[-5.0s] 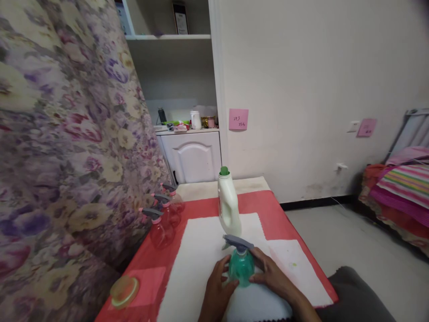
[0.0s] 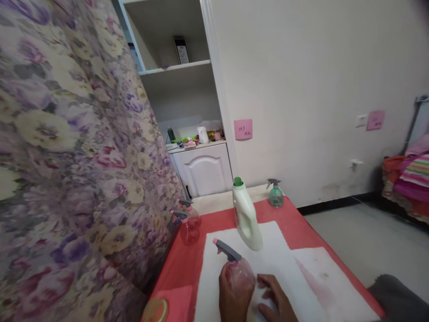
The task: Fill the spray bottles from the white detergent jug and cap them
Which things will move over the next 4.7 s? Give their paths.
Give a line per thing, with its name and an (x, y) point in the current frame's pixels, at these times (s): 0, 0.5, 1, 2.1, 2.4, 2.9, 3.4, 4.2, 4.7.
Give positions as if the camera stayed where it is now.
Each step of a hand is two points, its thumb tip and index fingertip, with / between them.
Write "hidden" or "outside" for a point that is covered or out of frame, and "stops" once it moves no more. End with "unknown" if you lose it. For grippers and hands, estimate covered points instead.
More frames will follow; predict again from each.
pink spray bottle: (241, 276) (265, 287) stops
grey and pink spray head with tube: (228, 251) (256, 260) (256, 260) (253, 259) (255, 259) (260, 262) (268, 268) (264, 245) (262, 253)
left hand: (244, 283)/(229, 266) (263, 297)/(251, 273) (259, 277)/(252, 261) (247, 278)/(245, 275) (245, 271)/(241, 259) (260, 269)/(259, 257) (270, 286)/(267, 257) (263, 248)/(265, 239) (264, 247)/(262, 233)
right hand: (261, 305)/(258, 279) (265, 301)/(263, 266) (262, 298)/(263, 266) (266, 302)/(263, 265) (266, 301)/(263, 265) (265, 300)/(262, 264) (262, 298)/(263, 266) (264, 301)/(262, 265) (265, 299)/(261, 263)

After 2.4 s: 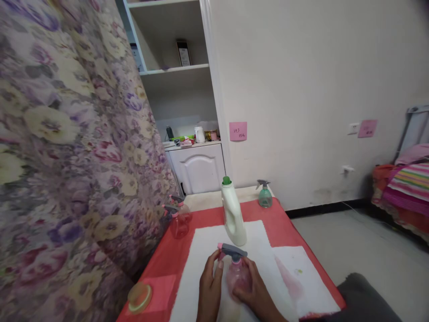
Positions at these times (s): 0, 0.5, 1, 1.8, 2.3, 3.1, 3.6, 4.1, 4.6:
pink spray bottle: (239, 277) (240, 277) (240, 278) (241, 276) (239, 277) (238, 278) (237, 279) (239, 281) (242, 286)
grey and pink spray head with tube: (233, 252) (233, 253) (239, 258) (239, 239) (236, 245) (231, 248) (207, 244) (206, 255) hidden
left hand: (221, 261)/(220, 252) (233, 259)/(235, 250) (239, 274)/(241, 250) (240, 242)/(243, 234) (239, 241)/(240, 228) (229, 228)/(232, 222) (208, 220)/(205, 211) (207, 230)/(211, 221) (200, 252)/(206, 247)

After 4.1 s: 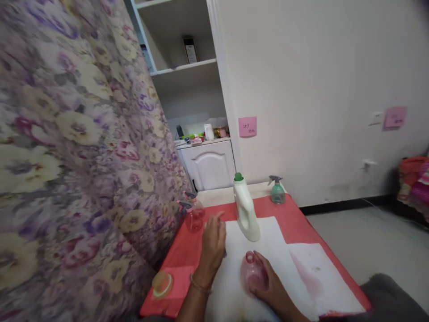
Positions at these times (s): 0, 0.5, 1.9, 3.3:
pink spray bottle: (253, 274) (256, 279) (243, 268) (243, 267)
grey and pink spray head with tube: (223, 248) hidden (204, 255) (204, 255)
left hand: (223, 224)/(225, 215) (215, 244)/(220, 240) (226, 275)/(229, 263) (229, 275)/(229, 263)
right hand: (254, 283)/(255, 254) (256, 288)/(256, 258) (238, 279)/(242, 249) (249, 207)/(256, 215)

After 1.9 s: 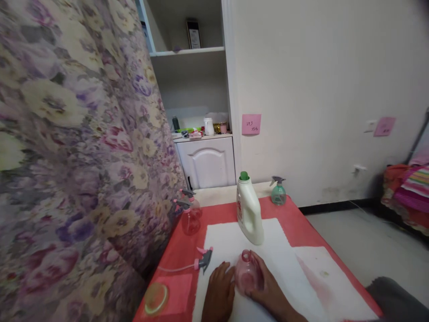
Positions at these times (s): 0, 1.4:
right hand: (248, 289)/(250, 254) (258, 208)/(265, 216)

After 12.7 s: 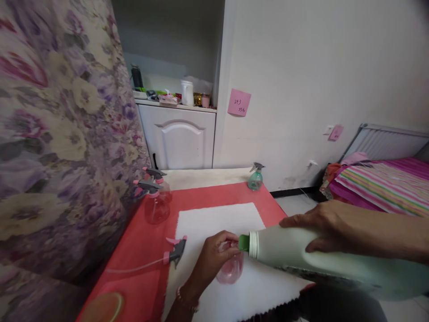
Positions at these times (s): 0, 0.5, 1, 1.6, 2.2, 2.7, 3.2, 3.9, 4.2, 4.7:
pink spray bottle: (230, 265) (229, 264) (230, 264) (227, 260) (229, 264) (229, 266) (235, 266) (242, 272) stops
grey and pink spray head with tube: (177, 251) (177, 251) (177, 251) (177, 251) (177, 251) (177, 251) (184, 242) (198, 224) (206, 212) (234, 218)
white detergent jug: hidden hidden (315, 256) (233, 199) (232, 202) stops
left hand: (240, 251)/(241, 245) (239, 250)/(240, 244) (237, 251)/(239, 242) (234, 258)/(233, 239) (217, 278)/(211, 242) (211, 309)/(205, 262) unknown

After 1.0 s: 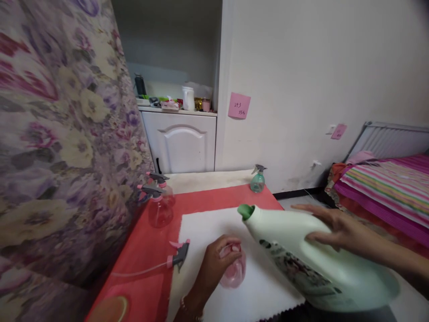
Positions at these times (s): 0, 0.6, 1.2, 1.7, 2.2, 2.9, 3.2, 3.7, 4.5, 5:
pink spray bottle: (233, 267) (230, 263) (232, 267) (232, 269) (238, 269) (245, 275) (244, 274) (244, 274) (249, 273) (249, 274)
grey and pink spray head with tube: (180, 255) (180, 255) (180, 255) (180, 255) (187, 246) (199, 227) (207, 216) (235, 220) (246, 247) (243, 245)
white detergent jug: (318, 259) (235, 202) (234, 205) stops
left hand: (239, 254)/(241, 245) (236, 261)/(235, 242) (221, 282)/(214, 245) (215, 313)/(208, 265) unknown
right hand: (305, 229)/(291, 206) (245, 205)/(253, 188) (259, 235)/(260, 221) (240, 297)/(239, 245) (240, 287)/(238, 247) (248, 291)/(246, 253) (251, 298)/(247, 252) (249, 299)/(246, 251) (248, 304)/(246, 250) (248, 304)/(247, 251)

